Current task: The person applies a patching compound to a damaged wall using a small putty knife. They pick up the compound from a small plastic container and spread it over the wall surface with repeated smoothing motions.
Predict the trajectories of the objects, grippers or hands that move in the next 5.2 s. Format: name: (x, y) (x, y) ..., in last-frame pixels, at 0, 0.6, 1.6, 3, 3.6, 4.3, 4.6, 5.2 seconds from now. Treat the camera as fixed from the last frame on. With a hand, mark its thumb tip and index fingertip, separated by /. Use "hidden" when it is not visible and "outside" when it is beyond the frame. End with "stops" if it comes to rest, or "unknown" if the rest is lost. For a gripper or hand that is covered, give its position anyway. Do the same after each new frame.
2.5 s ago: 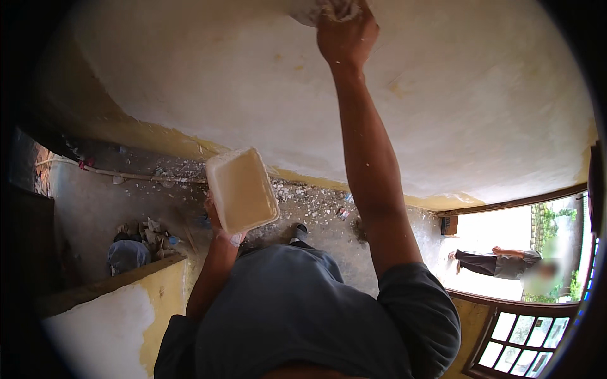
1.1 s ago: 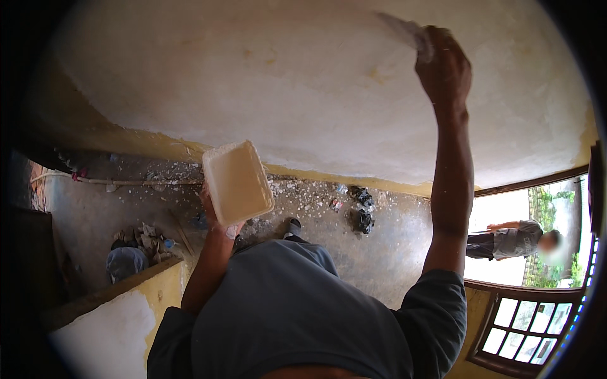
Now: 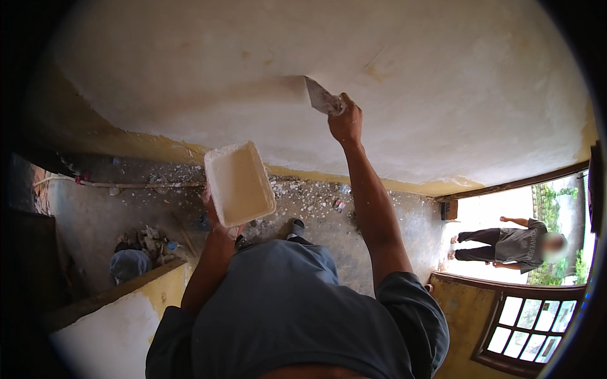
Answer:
rectangular white plastic container: (240, 185) (245, 182) (244, 182) (239, 175) (214, 186) (219, 188) (225, 179) (249, 164)
putty knife: (322, 98) (337, 112) (429, 40) (400, 34) (329, 25) (328, 12) (350, 20) (261, 152)
left hand: (206, 186)/(229, 165) (212, 181)/(233, 162) (213, 178)/(236, 157) (207, 176)/(228, 159) (186, 188)/(204, 169) (190, 184)/(211, 164) (196, 176)/(219, 157) (221, 156)/(247, 145)
right hand: (334, 107)/(337, 99) (347, 118)/(343, 115) (440, 48)/(445, 46) (409, 43)/(410, 40) (340, 29)/(346, 27) (342, 24)/(350, 20) (370, 20)/(377, 14) (288, 154)/(279, 145)

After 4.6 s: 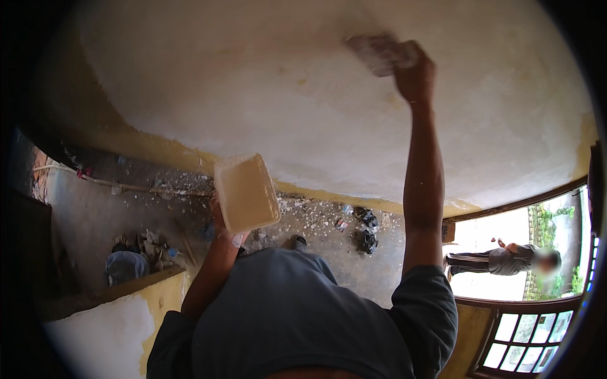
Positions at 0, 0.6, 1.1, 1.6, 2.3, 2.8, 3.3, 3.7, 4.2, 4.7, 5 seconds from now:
rectangular white plastic container: (247, 193) (271, 181) (297, 175) (311, 177) (312, 168) (291, 140) (251, 167) (223, 196) (222, 202) (231, 199) (236, 196)
putty knife: (377, 54) (285, 171) (314, 181) (323, 174) (328, 164) (312, 112) outside (320, 47) (331, 22) outside (304, 51)
left hand: (218, 188)/(242, 171) (244, 171)/(269, 163) (272, 158)/(306, 155) (293, 159)/(322, 157) (284, 148)/(315, 145) (257, 127)/(289, 121) (222, 158)/(243, 147) (195, 193)/(216, 170) (193, 200)/(213, 176) (203, 196)/(222, 178) (207, 192)/(226, 177)
right hand: (395, 56)/(402, 50) (310, 175)/(303, 166) (322, 186)/(316, 174) (329, 180)/(320, 171) (341, 180)/(338, 178) (333, 130)/(322, 119) outside (345, 53)/(338, 28) (350, 34)/(357, 9) outside (320, 60)/(317, 41)

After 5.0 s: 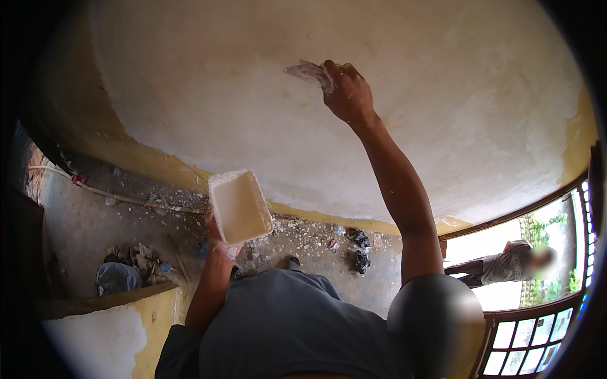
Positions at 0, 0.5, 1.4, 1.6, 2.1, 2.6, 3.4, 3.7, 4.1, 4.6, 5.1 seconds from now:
rectangular white plastic container: (240, 207) (241, 206) (256, 202) (252, 202) (254, 201) (255, 200) (249, 201) (252, 200) (253, 199) (256, 198) (258, 198)
putty knife: (311, 74) (340, 72) (317, 103) (352, 59) (320, 92) (321, 77) (310, 53) (421, 30) (302, 146) (336, 97) (320, 127)
left hand: (213, 202)/(231, 188) (215, 199)/(233, 187) (232, 193)/(253, 181) (231, 191)/(251, 179) (229, 192)/(251, 180) (231, 193)/(250, 183) (225, 193)/(246, 182) (231, 191)/(250, 179) (229, 190)/(244, 181) (232, 189)/(251, 180) (236, 191)/(253, 185)
right hand: (324, 83)/(323, 66) (353, 82)/(354, 62) (342, 114)/(329, 93) (373, 70)/(366, 43) (339, 97)/(325, 82) (343, 84)/(328, 62) (331, 63)/(320, 40) (434, 22)/(431, 5) (313, 148)/(313, 146) (352, 101)/(354, 96) (334, 133)/(334, 124)

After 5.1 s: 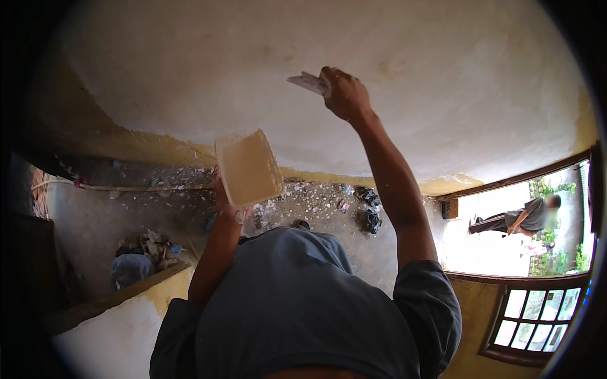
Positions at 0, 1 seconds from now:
putty knife: (310, 83) (352, 95)
right hand: (327, 88)/(325, 78) (373, 100)/(365, 93)

